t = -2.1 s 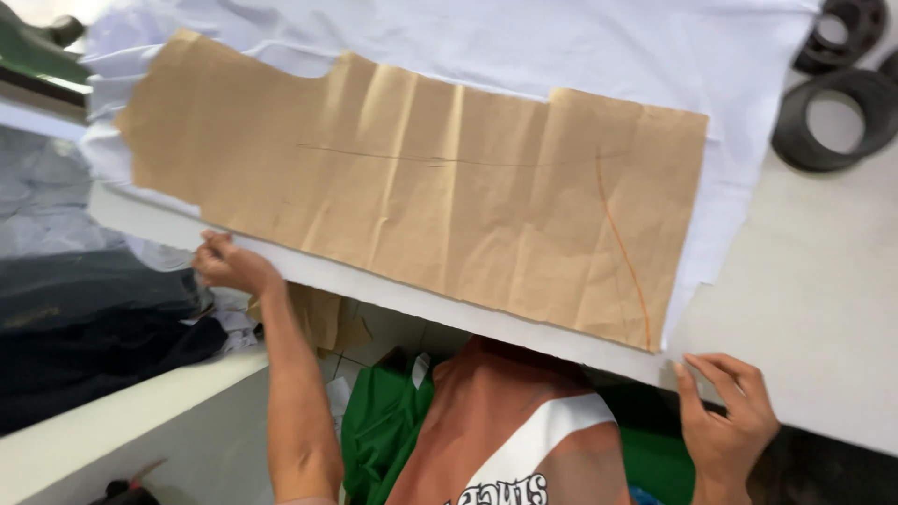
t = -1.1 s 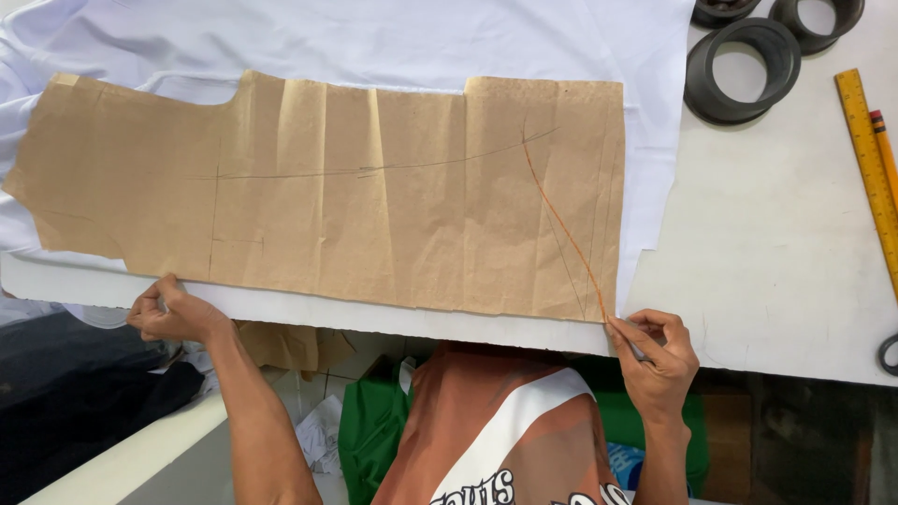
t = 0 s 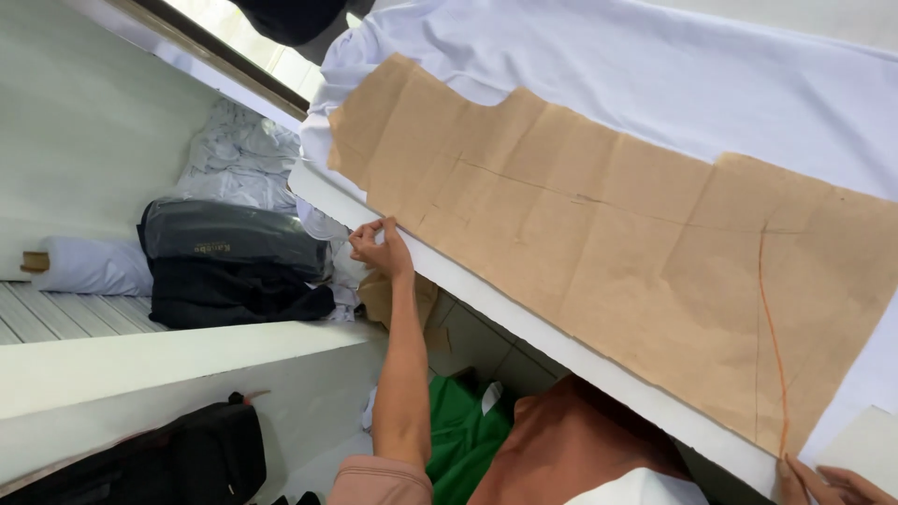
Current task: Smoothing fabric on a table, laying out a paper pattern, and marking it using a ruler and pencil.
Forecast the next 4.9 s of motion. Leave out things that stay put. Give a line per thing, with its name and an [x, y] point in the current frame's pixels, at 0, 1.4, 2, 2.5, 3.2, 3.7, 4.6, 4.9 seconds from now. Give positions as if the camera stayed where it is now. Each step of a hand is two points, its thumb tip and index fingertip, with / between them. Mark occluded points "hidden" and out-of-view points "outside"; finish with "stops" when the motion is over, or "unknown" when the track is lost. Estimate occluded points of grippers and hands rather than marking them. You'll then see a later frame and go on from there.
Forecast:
brown paper pattern: [575, 231] [574, 226] [559, 229] [555, 233] [549, 217] [560, 208] stops
left hand: [388, 222]/[389, 230] [383, 219]/[383, 226] [488, 264]/[466, 247] [497, 270]/[468, 252] [504, 270]/[476, 247] stops
right hand: [792, 462]/[807, 456] [792, 443]/[801, 448] [646, 384]/[643, 365] [646, 389]/[643, 370] [688, 405]/[697, 385] [779, 457]/[787, 449] stops

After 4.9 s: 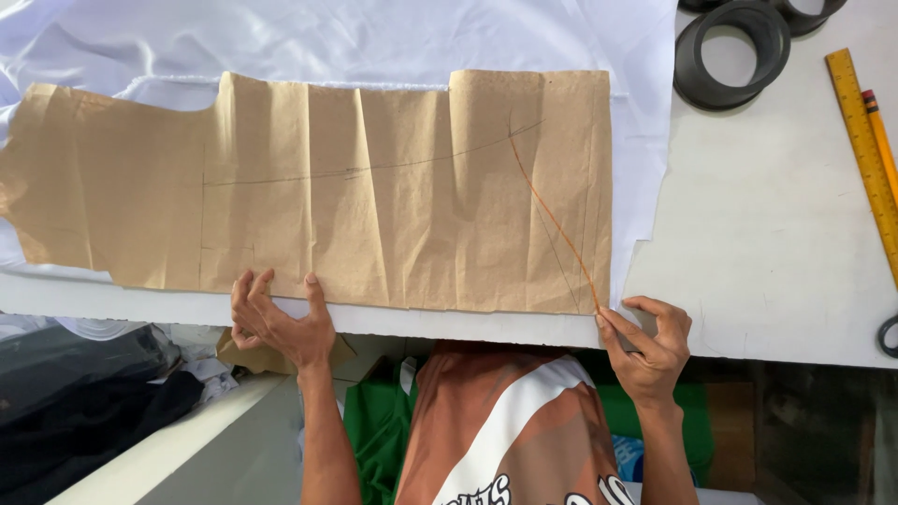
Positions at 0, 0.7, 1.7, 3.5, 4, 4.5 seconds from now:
brown paper pattern: [320, 194] [322, 193] [320, 191] [325, 220] stops
black ring weight: [808, 11] [808, 11] hidden outside hidden hidden
right hand: [602, 314]/[603, 311] [603, 314]/[604, 310] [603, 312]/[604, 309] outside unknown

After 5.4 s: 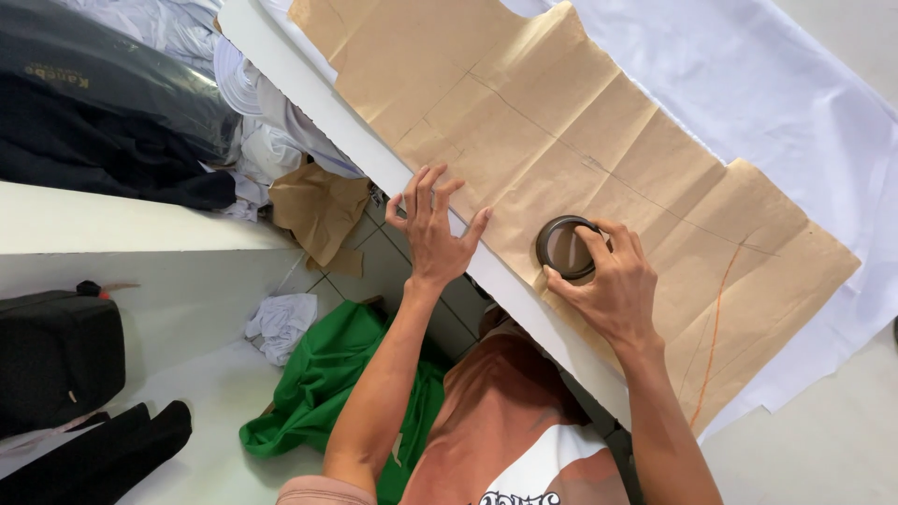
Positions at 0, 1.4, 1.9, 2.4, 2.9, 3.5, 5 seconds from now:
left hand: [492, 208]/[465, 184] [426, 157]/[379, 112] [397, 132]/[350, 99] [375, 124]/[335, 93] [355, 122]/[326, 96] [558, 192]/[552, 177] [699, 405]/[743, 350]
right hand: [547, 269]/[579, 229] [531, 286]/[574, 239] [530, 286]/[576, 241] [531, 286]/[576, 243] [593, 287]/[622, 247] [803, 471]/[797, 467] [800, 473]/[797, 471]

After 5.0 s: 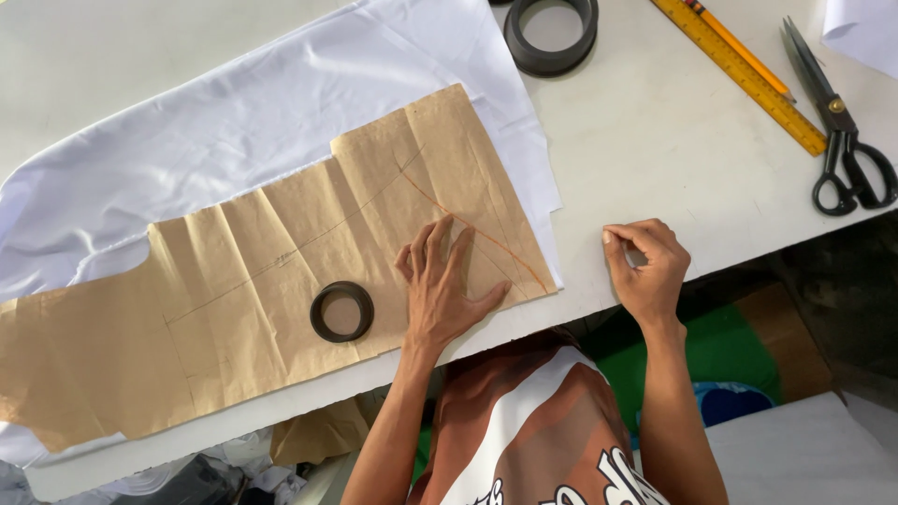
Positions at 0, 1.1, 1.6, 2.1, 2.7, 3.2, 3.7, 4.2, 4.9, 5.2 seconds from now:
yellow ruler: [741, 67] [741, 67] [741, 67] [700, 71] [597, 185] [493, 273] [503, 271] [511, 258] stops
yellow pencil with eraser: [741, 50] [741, 50] [741, 50] [717, 73] [618, 185] [572, 298] [595, 304] [660, 303] [647, 305] [647, 307]
left hand: [506, 290]/[472, 234] [508, 293]/[474, 236] [494, 275]/[478, 243] [467, 281]/[454, 259] [503, 285]/[490, 255] [507, 267]/[486, 261] [533, 302]/[504, 260] [539, 298]/[511, 250] stops
right hand: [605, 233]/[604, 233] [663, 256]/[663, 257] [729, 104]/[779, 58] [699, 104]/[721, 99] [626, 222]/[624, 224] [555, 336]/[570, 341] [561, 337]/[586, 347] [617, 300]/[607, 299] [602, 299]/[596, 292] [601, 300]/[596, 290]

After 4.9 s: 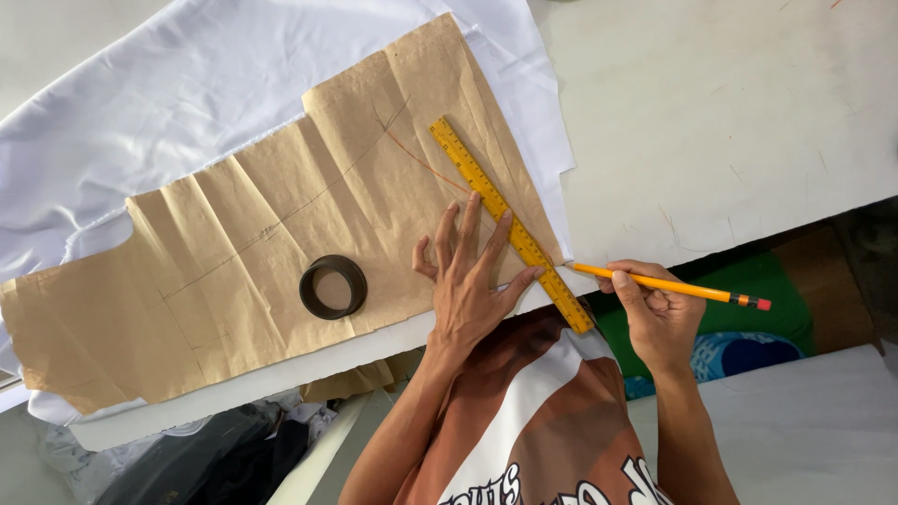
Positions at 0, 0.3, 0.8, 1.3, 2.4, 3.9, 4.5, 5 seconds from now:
yellow pencil with eraser: [668, 285] [667, 287] [663, 283] [662, 288] [657, 286] [643, 283] [635, 278] [628, 294]
right hand: [615, 272]/[609, 264] [614, 273]/[609, 262] [608, 270]/[604, 258] [605, 273]/[602, 265] [607, 272]/[603, 262] [595, 270]/[588, 258] [590, 268]/[584, 258] [588, 280]/[581, 272]

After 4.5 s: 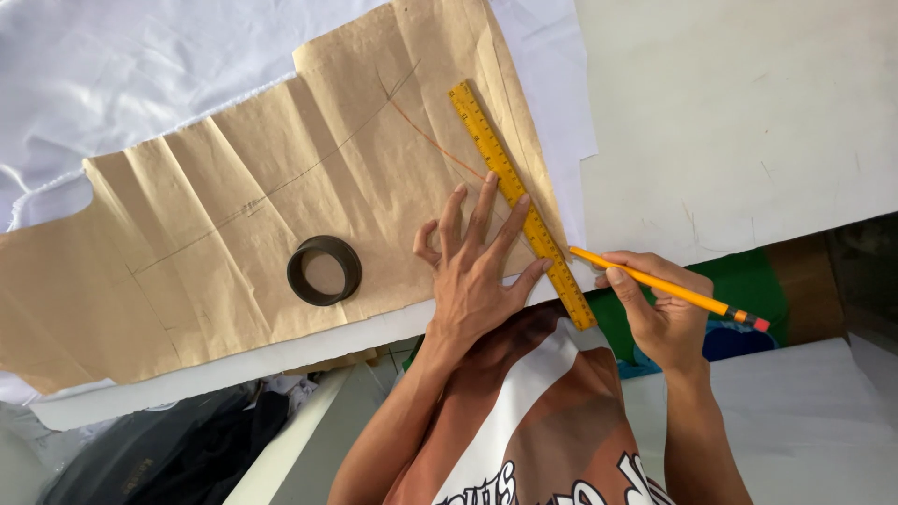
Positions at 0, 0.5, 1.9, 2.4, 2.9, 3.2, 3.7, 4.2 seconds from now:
yellow pencil with eraser: [668, 288] [660, 306] [687, 288] [682, 287] [684, 286] [665, 302] [660, 316] [677, 280]
right hand: [608, 267]/[602, 256] [605, 281]/[598, 272] [633, 269]/[625, 264] [624, 265]/[617, 261] [623, 263]/[616, 259] [609, 276]/[604, 267] [611, 285]/[607, 276] [616, 261]/[609, 258]

